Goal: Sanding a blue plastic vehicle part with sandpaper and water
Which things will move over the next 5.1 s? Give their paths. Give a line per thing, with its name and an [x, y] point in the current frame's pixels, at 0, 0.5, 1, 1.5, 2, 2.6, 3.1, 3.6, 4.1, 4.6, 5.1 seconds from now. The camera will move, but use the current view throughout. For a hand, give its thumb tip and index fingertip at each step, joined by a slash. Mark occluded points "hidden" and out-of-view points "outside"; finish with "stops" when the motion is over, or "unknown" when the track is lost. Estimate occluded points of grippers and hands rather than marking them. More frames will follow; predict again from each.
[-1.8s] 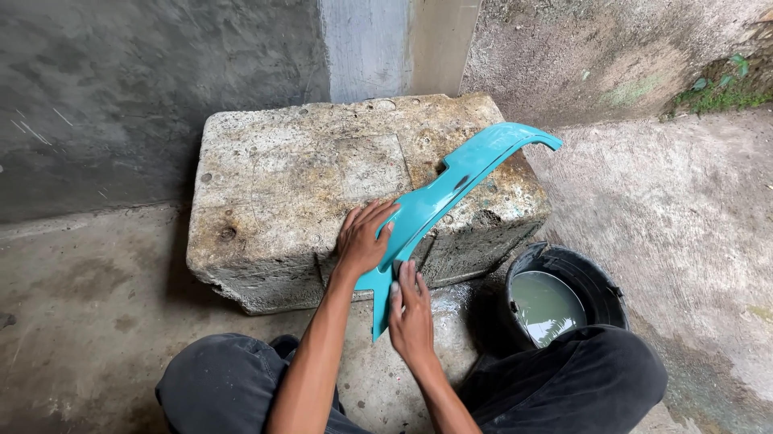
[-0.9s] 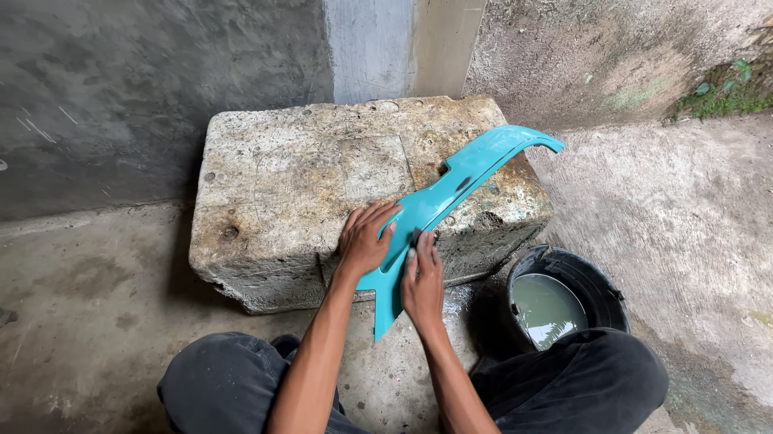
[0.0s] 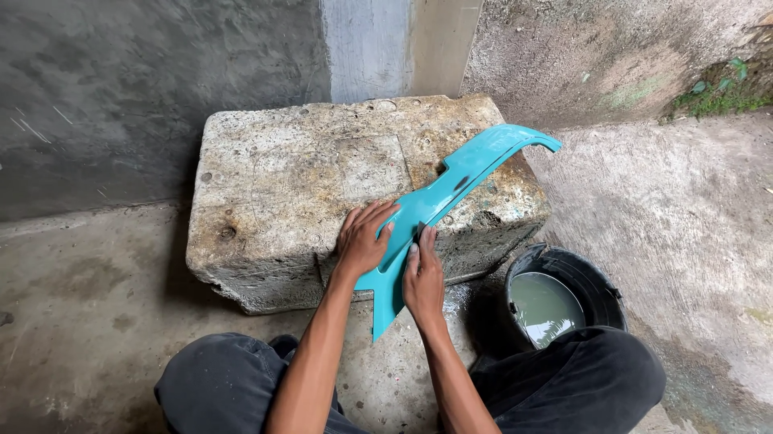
small dark sandpaper piece: [422, 230] [411, 248] [399, 271] [418, 235] [418, 236] [408, 253] [399, 264] [422, 230] [420, 234] [401, 263] [411, 246]
right hand: [414, 247]/[424, 226] [406, 262]/[416, 241] [394, 295]/[403, 271] [413, 249]/[423, 227] [413, 253]/[422, 230] [403, 270]/[411, 247] [394, 284]/[403, 259] [416, 248]/[425, 228] [415, 251]/[424, 232] [395, 280]/[404, 257] [405, 262]/[414, 239]

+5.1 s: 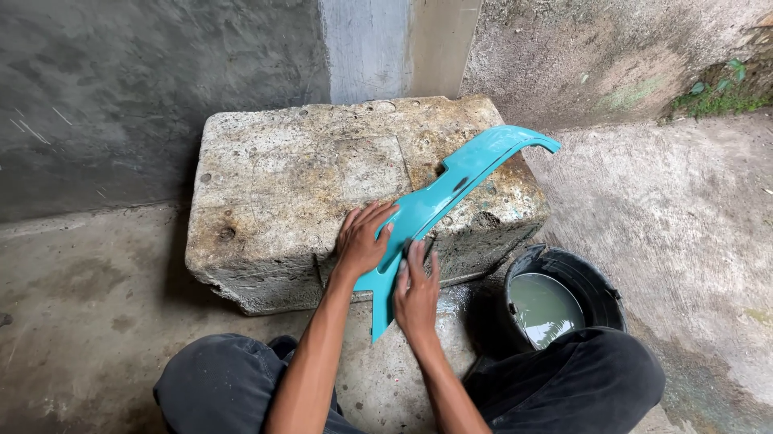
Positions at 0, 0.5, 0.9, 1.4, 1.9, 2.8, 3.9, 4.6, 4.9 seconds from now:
turquoise plastic vehicle panel: [441, 195] [442, 196] [443, 195] [442, 195] [443, 195] [441, 195] [439, 194] [442, 195] [423, 195]
small dark sandpaper piece: [409, 247] [426, 222] [402, 259] [405, 254] [425, 223] [403, 259] [421, 230] [468, 213] [534, 209]
left hand: [389, 223]/[398, 205] [389, 223]/[399, 205] [389, 224]/[398, 205] [390, 222]/[399, 204] [390, 223]/[399, 204] [389, 223]/[398, 204] [388, 222]/[398, 204] [391, 224]/[400, 206] [375, 233]/[382, 212]
right hand: [403, 263]/[411, 240] [418, 239]/[428, 219] [397, 276]/[406, 254] [399, 270]/[408, 247] [417, 239]/[427, 219] [397, 278]/[406, 254] [413, 248]/[422, 226] [475, 222]/[474, 214] [544, 217]/[543, 211]

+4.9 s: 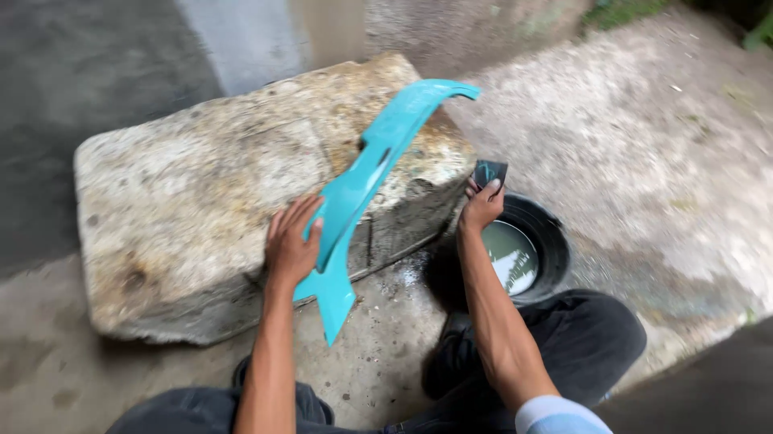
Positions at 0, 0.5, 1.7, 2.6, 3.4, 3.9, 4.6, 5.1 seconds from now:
turquoise plastic vehicle panel: [366, 175] [318, 177] [401, 165] stops
small dark sandpaper piece: [489, 174] hidden [392, 188] [387, 204] [420, 167] stops
left hand: [319, 222]/[324, 198] [276, 242]/[276, 220] [380, 231]/[355, 184] [371, 240]/[354, 191] [389, 228]/[397, 202] [391, 245]/[396, 206] [390, 253]/[388, 216] [391, 242]/[391, 207]
right hand: [499, 180]/[498, 174] [487, 251]/[500, 231] [396, 175]/[391, 179] [403, 230]/[384, 211] [430, 187]/[417, 157] stops

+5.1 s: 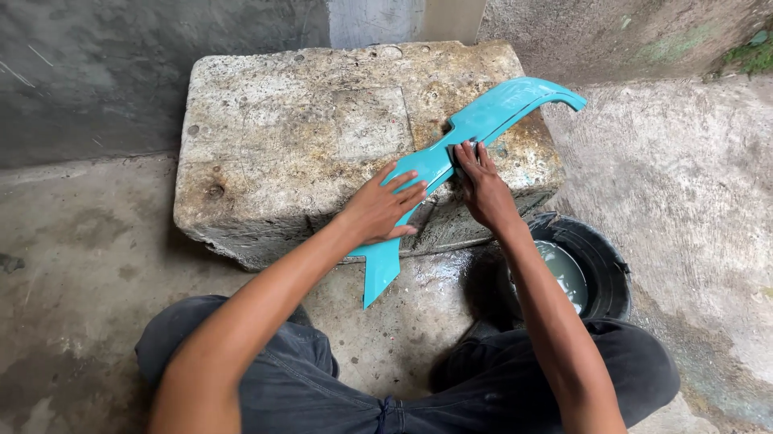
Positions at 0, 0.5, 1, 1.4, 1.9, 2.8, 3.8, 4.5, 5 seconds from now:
turquoise plastic vehicle panel: [441, 157] [440, 157] [439, 158] [440, 156] [442, 155] [441, 158] [446, 152] [458, 163] [449, 169]
small dark sandpaper piece: [457, 153] [457, 152] [455, 154] [456, 153] [456, 153] [456, 154] [457, 155] [489, 148] [485, 150]
left hand: [417, 228]/[423, 193] [407, 238]/[414, 200] [427, 222]/[422, 182] [432, 218]/[421, 177] [446, 203]/[436, 161] [389, 310]/[392, 265] [436, 190]/[437, 154] [428, 208]/[436, 177] [429, 216]/[421, 178]
right hand: [464, 177]/[455, 145] [463, 176]/[455, 145] [461, 177]/[455, 145] [460, 178]/[455, 147] [458, 177]/[455, 146] [460, 180]/[455, 146] [459, 174]/[457, 146] [488, 172]/[485, 143] [487, 176]/[482, 144]

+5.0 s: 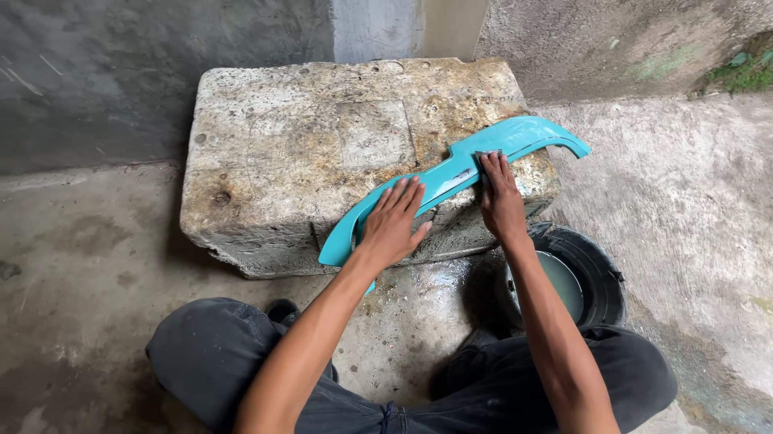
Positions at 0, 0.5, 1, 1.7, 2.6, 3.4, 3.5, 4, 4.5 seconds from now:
small dark sandpaper piece: [483, 159] [484, 160] [481, 161] [450, 179] [404, 189] [417, 186] [440, 179] [425, 182] [408, 189]
left hand: [430, 222]/[422, 186] [439, 207]/[416, 174] [404, 235]/[372, 193] [409, 239]/[378, 192] [401, 239]/[374, 193] stops
right hand: [485, 184]/[480, 154] [484, 182]/[482, 156] [475, 177]/[476, 155] [439, 197]/[444, 175] [399, 208]/[397, 187] [408, 202]/[407, 183] [428, 193]/[431, 174] [417, 198]/[415, 179] [403, 206]/[400, 188]

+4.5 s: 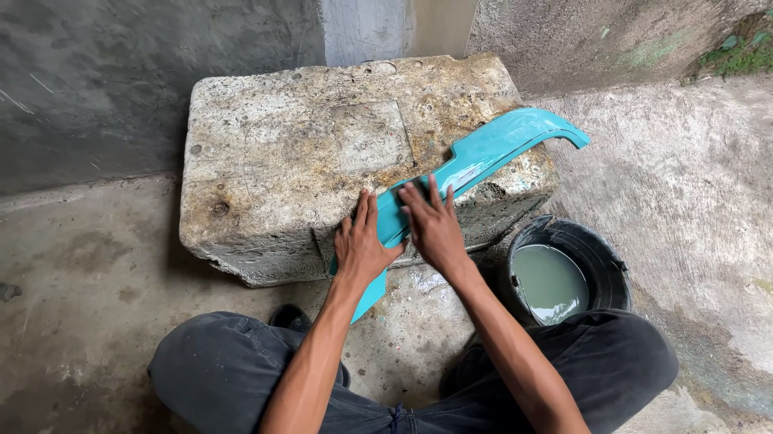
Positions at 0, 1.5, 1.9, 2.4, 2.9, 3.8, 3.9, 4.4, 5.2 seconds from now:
small dark sandpaper piece: [408, 190] [427, 184] [439, 179] [421, 186] [406, 196] [409, 207] [433, 191] [422, 195] [433, 189]
right hand: [404, 208]/[400, 191] [419, 200]/[417, 180] [429, 194]/[428, 176] [416, 203]/[412, 184] [403, 215]/[398, 196] [421, 227]/[404, 207] [439, 212]/[423, 192] [443, 219]/[418, 198] [450, 216]/[426, 192]

